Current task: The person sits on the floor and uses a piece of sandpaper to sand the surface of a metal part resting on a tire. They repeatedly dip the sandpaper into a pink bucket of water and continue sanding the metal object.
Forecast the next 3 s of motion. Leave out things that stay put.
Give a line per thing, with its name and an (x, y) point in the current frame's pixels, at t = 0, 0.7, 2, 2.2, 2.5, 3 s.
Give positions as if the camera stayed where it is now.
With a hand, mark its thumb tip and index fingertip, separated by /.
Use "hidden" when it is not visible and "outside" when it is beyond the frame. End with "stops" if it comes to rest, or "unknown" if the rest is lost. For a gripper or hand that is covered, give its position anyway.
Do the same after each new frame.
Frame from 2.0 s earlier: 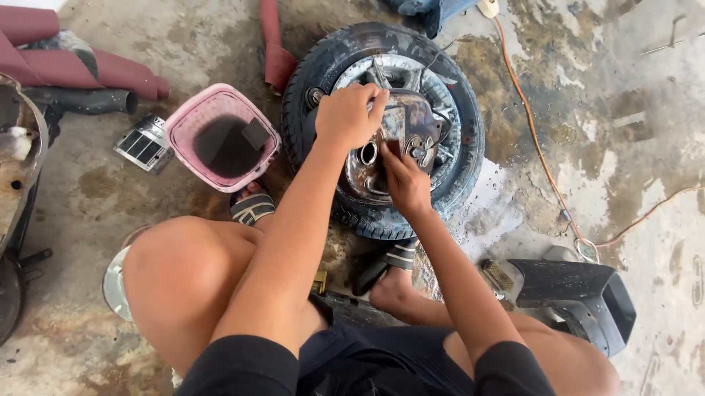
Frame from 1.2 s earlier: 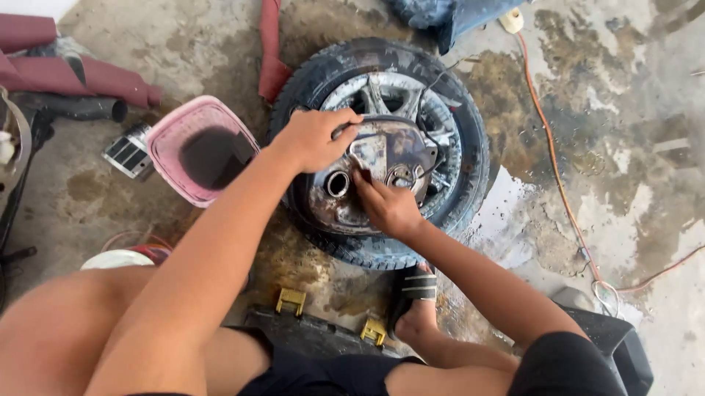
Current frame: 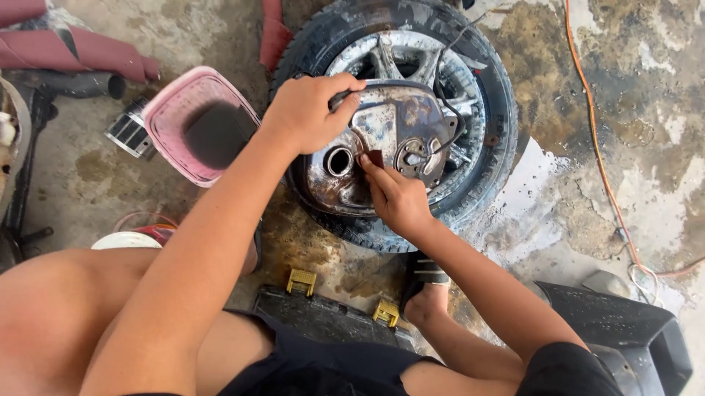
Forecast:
small reddish sandpaper piece: (374, 158) (373, 160) (372, 155) (375, 157) (371, 134) (375, 144)
rusty metal fuel tank: (374, 147) (369, 148) (366, 149) (365, 150) (361, 150) (359, 149)
right hand: (373, 177)/(364, 160) (372, 177)/(362, 160) (359, 149)/(363, 147) (368, 152)/(373, 151) (359, 125)/(361, 137) (359, 134)/(366, 146)

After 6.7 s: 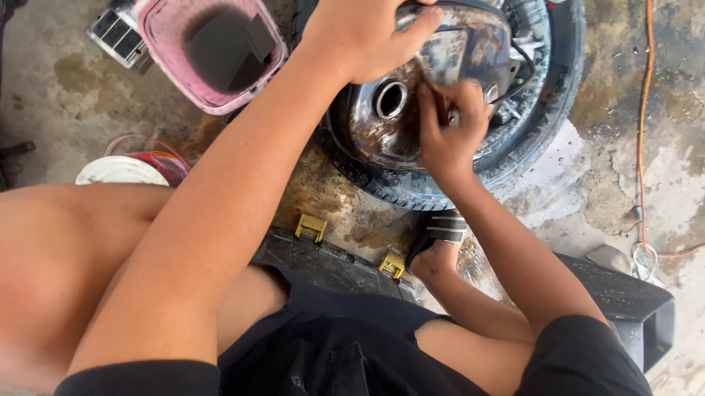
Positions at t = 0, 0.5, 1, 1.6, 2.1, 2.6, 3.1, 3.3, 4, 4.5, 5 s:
small reddish sandpaper piece: (438, 101) (434, 114) (435, 106) (424, 75) (424, 63) (426, 60) (420, 53) (425, 108) (428, 63) (436, 92) (436, 115)
right hand: (429, 83)/(436, 104) (421, 96)/(434, 115) (417, 85)/(432, 107) (407, 54)/(421, 75) (404, 37)/(412, 59) (406, 44)/(423, 70) (404, 44)/(416, 67) (411, 86)/(426, 107) (413, 54)/(425, 77) (419, 69)/(427, 91) (423, 93)/(430, 108)

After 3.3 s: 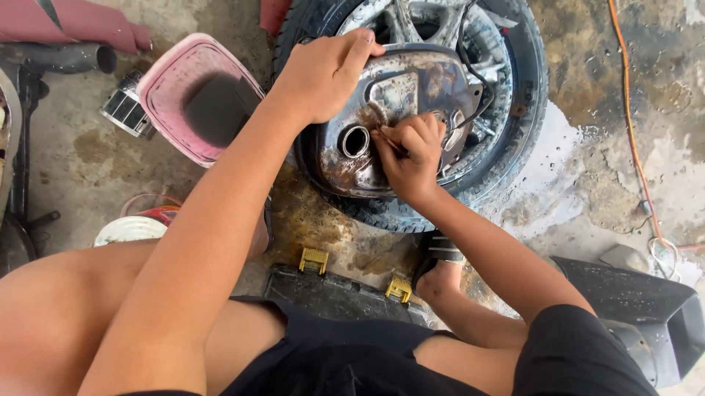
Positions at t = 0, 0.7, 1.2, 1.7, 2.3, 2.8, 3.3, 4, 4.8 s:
small reddish sandpaper piece: (391, 143) (385, 106) (397, 129) (404, 148) (394, 117) (384, 110) (380, 104) (392, 131) (390, 138)
left hand: (368, 40)/(385, 53) (372, 48)/(387, 48) (375, 45)/(377, 53) (379, 50)/(371, 65) (381, 44)/(356, 74) (380, 47)/(365, 71) (373, 47)/(383, 55) stops
right hand: (375, 126)/(391, 142) (371, 99)/(384, 118) (379, 112)/(389, 129) (389, 130)/(397, 143) (376, 110)/(390, 128) (367, 95)/(380, 113) (362, 95)/(379, 115) (369, 116)/(386, 127) (374, 120)/(392, 135)

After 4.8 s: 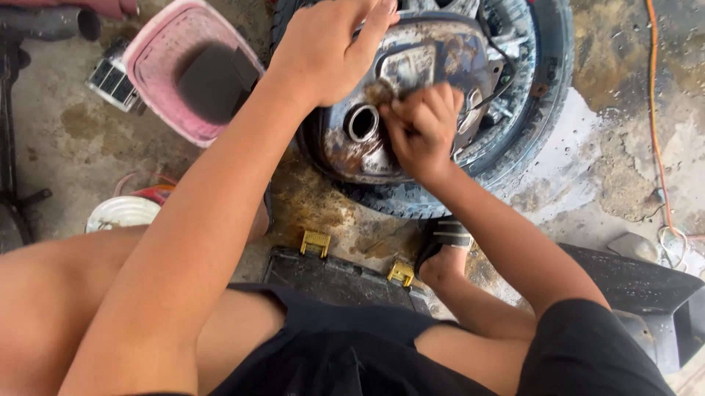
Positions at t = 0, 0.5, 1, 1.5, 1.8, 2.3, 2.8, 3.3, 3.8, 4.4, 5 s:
small reddish sandpaper piece: (401, 119) (397, 94) (390, 75) (398, 96) (394, 76) (394, 79) (407, 101) (415, 117) (408, 104) (439, 113) (414, 90)
left hand: (388, 11)/(393, 20) (390, 10)/(395, 19) (395, 10)/(402, 11) (391, 12)/(390, 29) (395, 9)/(389, 20) (392, 12)/(395, 12) (395, 8)/outside (397, 5)/(383, 27) (401, 3)/(393, 25) outside/(396, 33) outside
right hand: (383, 98)/(403, 115) (374, 83)/(393, 96) (371, 55)/(393, 80) (378, 88)/(400, 104) (376, 59)/(389, 84) (372, 66)/(397, 87) (384, 86)/(408, 106) (389, 91)/(410, 108) (387, 83)/(406, 100) (417, 101)/(433, 120) (427, 76)/(421, 51)

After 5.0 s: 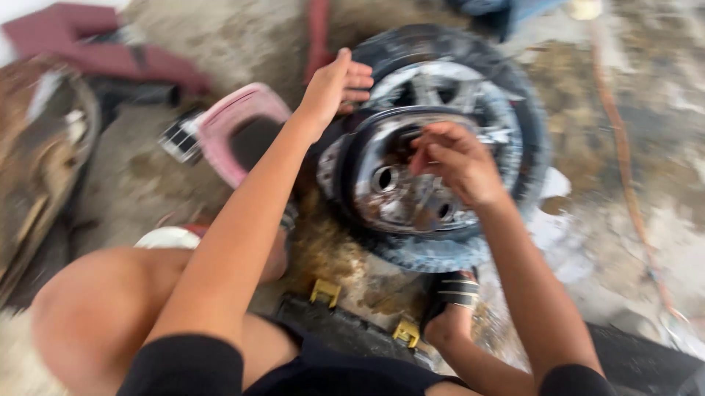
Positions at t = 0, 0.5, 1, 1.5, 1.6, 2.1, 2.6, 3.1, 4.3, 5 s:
small reddish sandpaper piece: (421, 157) (427, 160) (422, 151) (421, 148) (421, 150) (422, 131) (422, 132) (425, 131) (432, 113) (438, 113)
left hand: (344, 55)/(364, 79) (255, 140)/(249, 147) (287, 93)/(282, 97) (452, 107)/(444, 131) (448, 114)/(446, 121) (403, 132)/(410, 128) (402, 129)/(391, 129) (411, 128)/(410, 133) (420, 110)/(412, 115) (267, 147)/(270, 155)
right hand: (431, 148)/(426, 131) (433, 151)/(428, 135) (431, 141)/(430, 130) (423, 131)/(420, 128) (423, 126)/(427, 126) (420, 133)/(412, 128) (432, 138)/(422, 128) (424, 134)/(450, 127) (435, 126)/(426, 105) (442, 113)/(435, 107)

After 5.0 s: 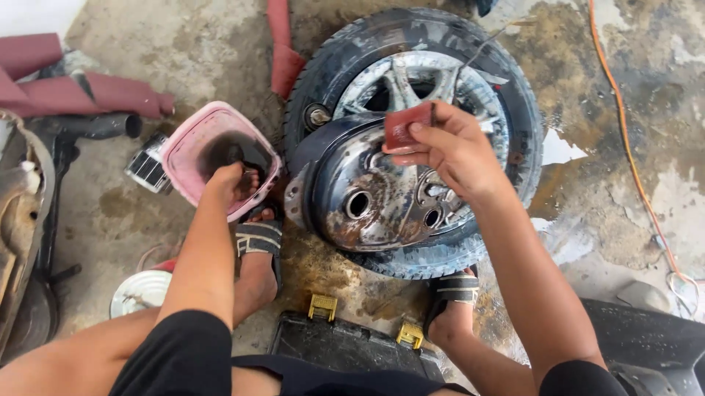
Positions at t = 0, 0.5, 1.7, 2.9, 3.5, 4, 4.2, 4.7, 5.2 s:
small reddish sandpaper piece: (407, 126) hidden (394, 149) (368, 134) (353, 128) (364, 125) (364, 126) (375, 125) (377, 128)
left hand: (244, 160)/(249, 167) (415, 114)/(412, 140) (249, 166)/(241, 178) (376, 131)/(377, 107) (354, 129)/(355, 117) (367, 125)/(365, 113) (368, 123)/(359, 114) (381, 127)/(380, 111) (383, 113)/(379, 115)
right hand: (410, 126)/(403, 119) (393, 116)/(377, 118) (396, 124)/(390, 146) (396, 111)/(373, 131) (396, 130)/(388, 119) (393, 128)/(388, 120) (387, 133)/(387, 121) (373, 140)/(386, 127) (385, 133)/(381, 135)

